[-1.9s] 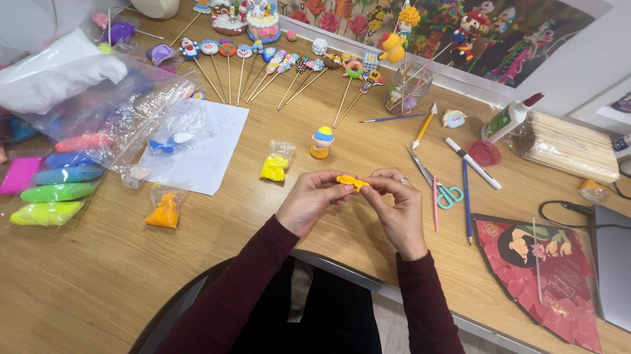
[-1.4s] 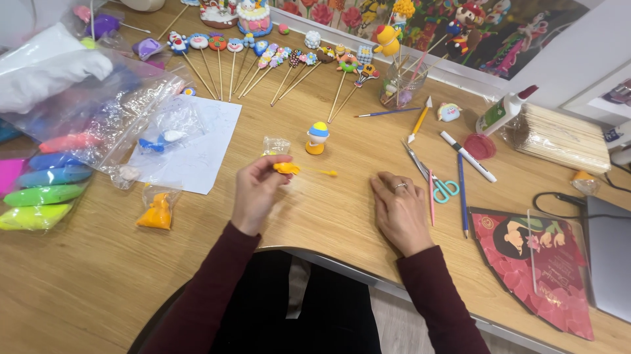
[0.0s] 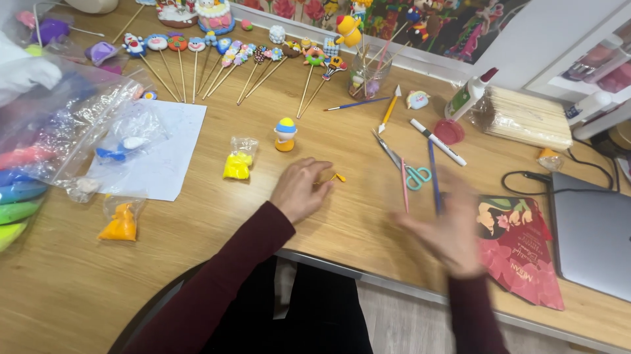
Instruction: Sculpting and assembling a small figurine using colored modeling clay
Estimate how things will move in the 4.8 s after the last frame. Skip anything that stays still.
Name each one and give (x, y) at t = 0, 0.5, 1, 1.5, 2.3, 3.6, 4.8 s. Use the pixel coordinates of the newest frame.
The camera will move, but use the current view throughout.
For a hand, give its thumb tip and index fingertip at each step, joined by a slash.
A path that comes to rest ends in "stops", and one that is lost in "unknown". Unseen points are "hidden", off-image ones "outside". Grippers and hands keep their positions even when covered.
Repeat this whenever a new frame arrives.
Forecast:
orange clay lump: hidden (265, 166) (255, 160) (257, 157) (266, 160) (274, 164) (253, 151)
clear acrylic plate: (424, 202) (357, 194) (371, 188) (348, 185) (357, 191) (384, 189) (383, 165)
pink sculpting stick: (404, 186) (404, 186) (406, 187) (407, 188) (424, 188) stops
teal-handled scissors: (405, 167) (405, 167) (405, 167) (405, 167) (403, 162) (408, 153) (408, 153)
left hand: (330, 184)/(333, 169) (278, 157)/(281, 161) (250, 143)/(261, 143) (253, 145)/(261, 141) (263, 148)/(277, 152) (272, 162)/(282, 154) (256, 140)/(260, 159)
right hand: (391, 216)/(438, 172) (334, 211)/(355, 174) (349, 205)/(371, 173) (326, 201)/(342, 163) (333, 211)/(350, 172) (356, 196)/(386, 155) unknown

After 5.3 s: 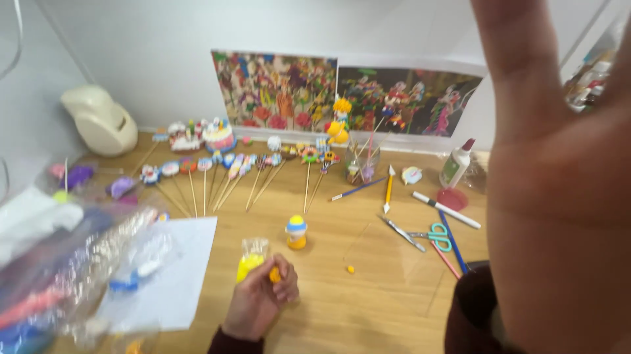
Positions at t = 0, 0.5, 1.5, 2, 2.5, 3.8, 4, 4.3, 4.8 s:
orange clay lump: (275, 275) (285, 278) (308, 285) (308, 287) (320, 304) (302, 284) (296, 279) (294, 272) hidden
small orange clay piece: (350, 268) (350, 268) (350, 268) hidden hidden hidden hidden (330, 292) (330, 295)
clear acrylic plate: (409, 264) (409, 264) (391, 266) (397, 270) (397, 270) (397, 270) (397, 270) (397, 270) (393, 264)
left hand: (272, 259)/(278, 277) (279, 274)/(297, 262) (307, 281)/(315, 274) (318, 287)/(320, 283) (321, 298)/(324, 286) (311, 284)/(314, 275) (302, 278)/(304, 270) (293, 275)/(300, 264) (287, 272)/(291, 269)

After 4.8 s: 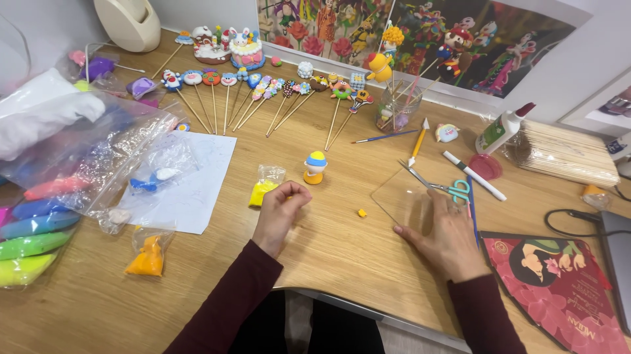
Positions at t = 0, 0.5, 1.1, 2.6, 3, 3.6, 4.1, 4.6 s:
small orange clay piece: (362, 212) (362, 212) (362, 212) (362, 212) (369, 210) (403, 209) (392, 230) (364, 230)
clear acrylic plate: (416, 206) (424, 229) (407, 225) (443, 255) (433, 243) (444, 249) stops
small bag of yellow clay: (265, 187) (265, 187) (265, 187) (251, 178) stops
left hand: (308, 195)/(312, 193) (304, 191)/(314, 188) (304, 191)/(315, 189) (291, 200)/(295, 195) (353, 209)/(359, 203) (353, 205)/(376, 200) (332, 209)/(372, 194) (347, 216)/(358, 199)
right hand: (396, 230)/(428, 191) (400, 243)/(447, 209) (380, 241)/(405, 186) (414, 260)/(443, 217) (411, 261)/(424, 217) (377, 207)/(380, 201) (364, 242)/(370, 202) (368, 236)/(359, 199)

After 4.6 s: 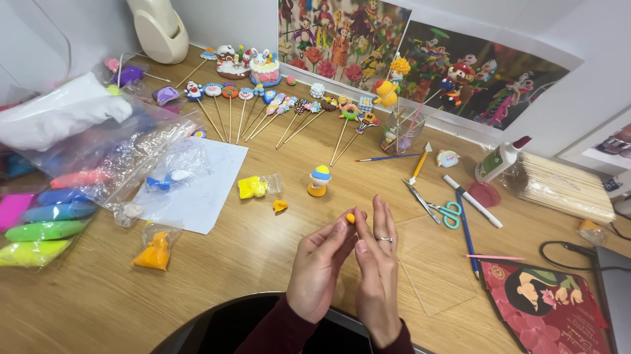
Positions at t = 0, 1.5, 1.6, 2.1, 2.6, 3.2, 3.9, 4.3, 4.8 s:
small orange clay piece: (351, 217) (363, 252) (366, 255) (366, 257) (366, 258) (362, 270) (359, 258) (362, 265) (360, 259)
left hand: (344, 225)/(355, 211) (359, 247)/(367, 249) (362, 250)/(370, 253) (361, 248)/(365, 245) (359, 251)/(372, 254) (363, 262)/(370, 273) (353, 249)/(365, 260) (362, 260)/(369, 266) (354, 254)/(358, 251)
right hand: (362, 244)/(356, 209) (362, 252)/(361, 241) (361, 252)/(363, 241) (368, 262)/(368, 246) (364, 261)/(366, 249) (358, 266)/(362, 258) (354, 259)/(357, 249) (358, 262)/(359, 252) (360, 263)/(362, 250)

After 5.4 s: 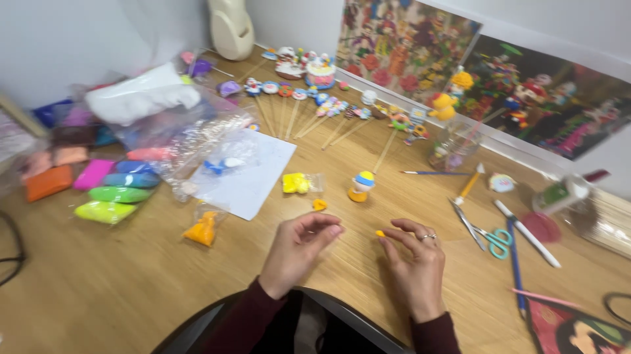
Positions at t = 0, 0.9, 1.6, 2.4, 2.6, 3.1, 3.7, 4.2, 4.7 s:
small bag of white clay: (233, 162) (313, 181) (343, 181) (339, 200) (336, 202) (245, 202) (248, 198) stops
left hand: (340, 231)/(341, 222) (312, 192)/(331, 154) (347, 203)/(339, 202) (333, 206)/(334, 210) (330, 206)/(332, 212) (241, 197)/(230, 192) (251, 186)/(251, 184) (308, 215)/(309, 212) (366, 225)/(366, 221)
right hand: (382, 239)/(384, 234) (337, 184)/(331, 176) (364, 212)/(346, 201) (336, 210)/(338, 212) (341, 211)/(341, 210) (401, 263)/(401, 257) (406, 279)/(406, 255) (406, 260)/(406, 258) (410, 261)/(408, 252)

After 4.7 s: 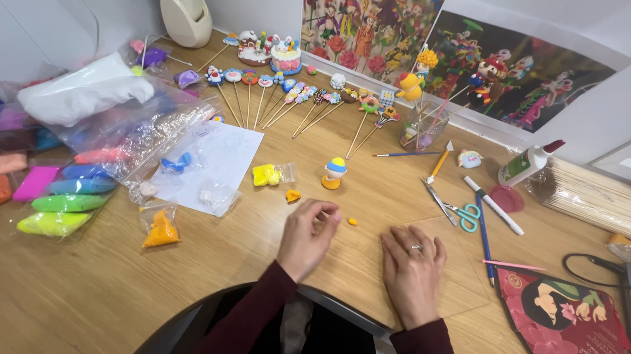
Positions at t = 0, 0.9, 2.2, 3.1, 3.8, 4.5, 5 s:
left hand: (340, 216)/(341, 212) (339, 225)/(339, 205) (362, 229)/(363, 224) (362, 228)/(365, 220) (358, 219)/(361, 229) (358, 220)/(361, 228) (356, 218)/(363, 223)
right hand: (387, 247)/(385, 238) (379, 254)/(380, 247) (368, 229)/(365, 221) (367, 230)/(369, 221) (358, 226)/(361, 221) (359, 225)/(366, 218) (366, 225)/(368, 220)

